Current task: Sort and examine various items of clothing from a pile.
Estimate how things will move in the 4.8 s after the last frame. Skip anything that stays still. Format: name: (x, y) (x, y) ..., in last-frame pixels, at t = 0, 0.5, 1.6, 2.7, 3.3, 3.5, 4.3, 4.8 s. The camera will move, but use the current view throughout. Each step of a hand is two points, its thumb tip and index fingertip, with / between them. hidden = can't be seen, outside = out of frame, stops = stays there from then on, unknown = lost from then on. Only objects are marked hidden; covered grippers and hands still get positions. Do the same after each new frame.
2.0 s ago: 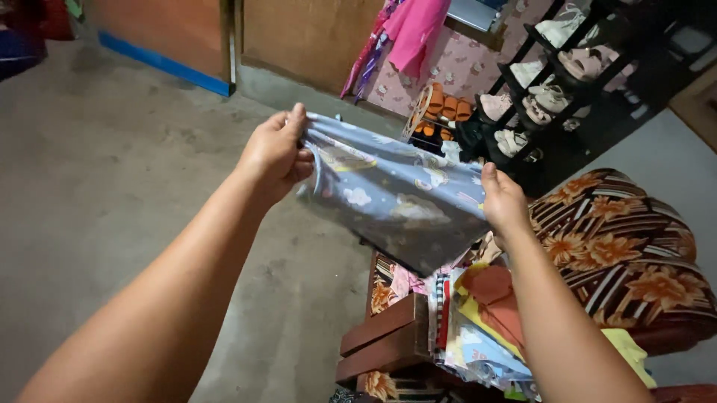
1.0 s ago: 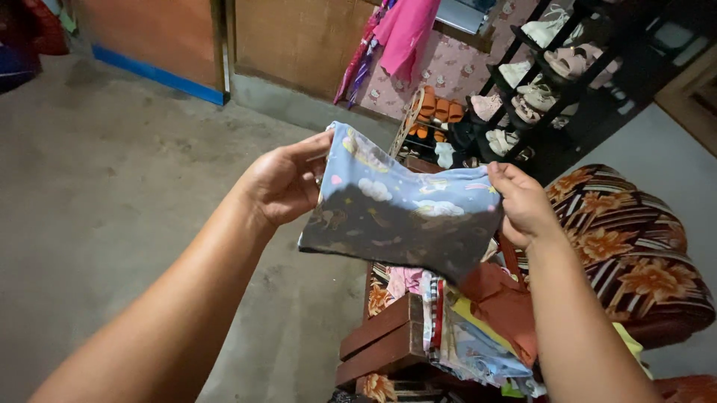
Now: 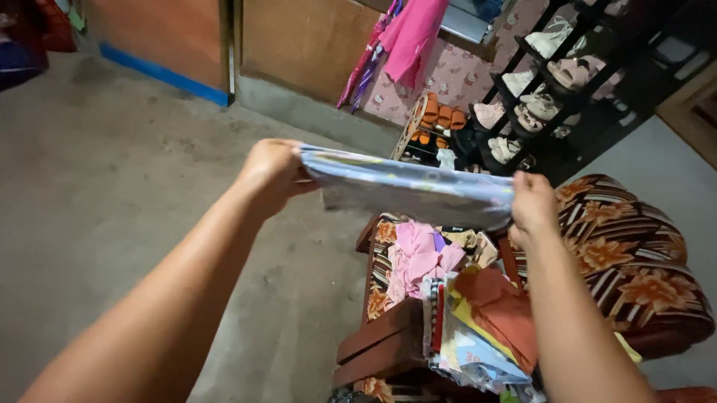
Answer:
light blue patterned garment: (409, 190) (400, 184) (416, 183) (361, 197) (309, 143) (310, 130) (371, 69) (370, 56)
left hand: (306, 150)/(320, 152) (321, 110)/(322, 87) (345, 130)/(356, 111) (366, 153)/(326, 116) (315, 98)/(319, 65) (325, 75)/(327, 57) (380, 15)/(377, 22) (375, 15)/(376, 13)
right hand: (520, 174)/(514, 177) (510, 169)/(508, 163) (526, 153)/(510, 144) (391, 152)/(385, 154) (330, 79)/(327, 81) (324, 71)/(325, 72) (396, 20)/(391, 25) (396, 23)/(393, 28)

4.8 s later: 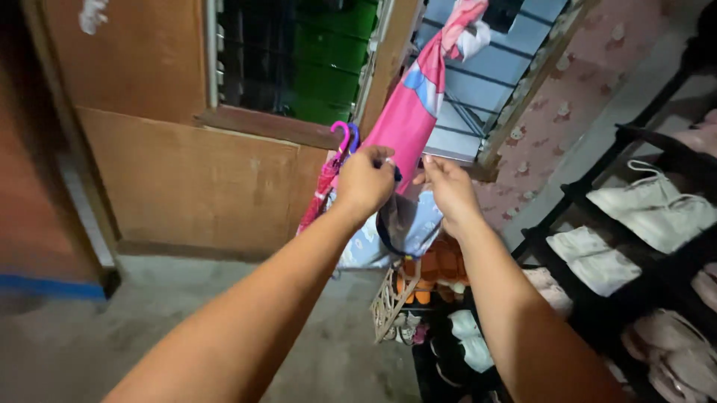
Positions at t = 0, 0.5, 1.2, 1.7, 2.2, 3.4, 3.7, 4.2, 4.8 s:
light blue patterned garment: (394, 227) (384, 214) (359, 266) (334, 309) (416, 242) (440, 250) (449, 305) (416, 286) (423, 296)
pink Hello Kitty curtain: (417, 101) (441, 116) (471, 154) (459, 137) (462, 121) (386, 152) (384, 165) (384, 179) (381, 169)
left hand: (392, 162)/(390, 154) (384, 156)/(386, 151) (399, 172)/(383, 167) (424, 172)/(387, 146) (419, 146)/(397, 139) (219, 138)/(223, 135) (237, 178)/(231, 192) (250, 197)/(246, 202) (260, 205)/(252, 200)
right hand: (428, 158)/(419, 163) (427, 147)/(440, 156) (376, 287)/(380, 285) (358, 224)/(357, 210) (439, 137)/(456, 130) (511, 196)/(501, 197) (482, 241)/(477, 237) (452, 226)/(467, 235) (457, 232)/(454, 232)

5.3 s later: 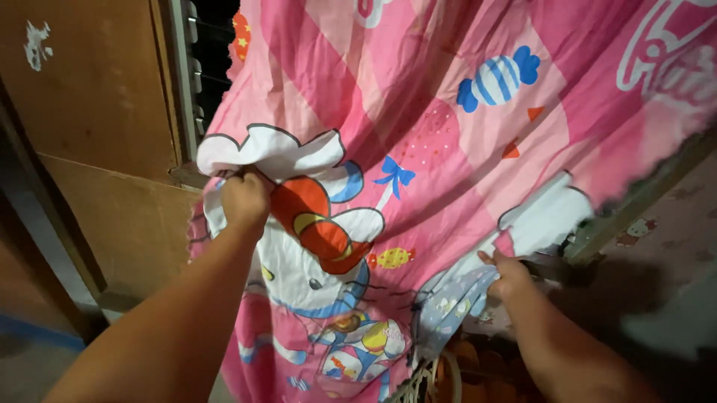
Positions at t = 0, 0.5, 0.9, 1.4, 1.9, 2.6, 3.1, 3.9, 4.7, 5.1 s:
light blue patterned garment: (454, 305) (501, 310) (442, 340) (382, 322) (394, 319) (461, 377) outside outside outside outside
pink Hello Kitty curtain: (398, 179) (397, 195) (402, 202) (389, 195) stops
left hand: (247, 175)/(248, 182) (252, 207)/(247, 191) (269, 214)/(254, 215) (398, 261)/(396, 258) (370, 238)/(368, 234) (457, 275)/(434, 266) (470, 314)/(465, 291) outside outside outside
right hand: (497, 252)/(490, 250) (495, 255)/(491, 253) (455, 247)/(452, 241) (407, 270)/(389, 227) (496, 301)/(496, 287) (466, 261)/(459, 245) (484, 289)/(476, 275) outside outside outside

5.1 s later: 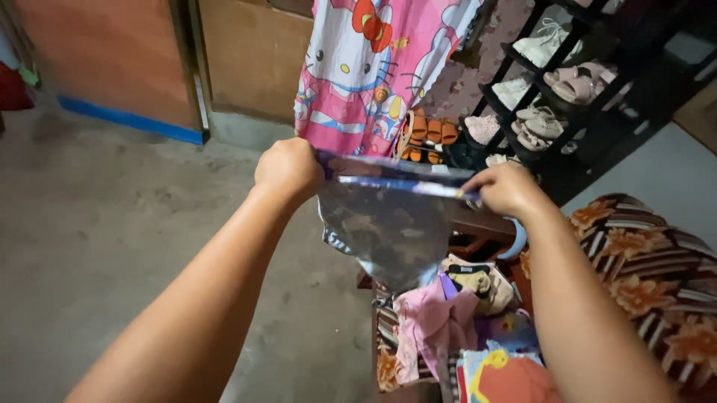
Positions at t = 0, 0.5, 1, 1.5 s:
light blue patterned garment: (387, 218) (392, 216) (382, 243) (375, 223)
left hand: (318, 165)/(303, 163) (330, 176)/(326, 170) (328, 194)/(322, 173) (302, 146)/(293, 151)
right hand: (487, 195)/(462, 191) (497, 205)/(493, 184) (516, 226)/(501, 226) (488, 214)/(478, 205)

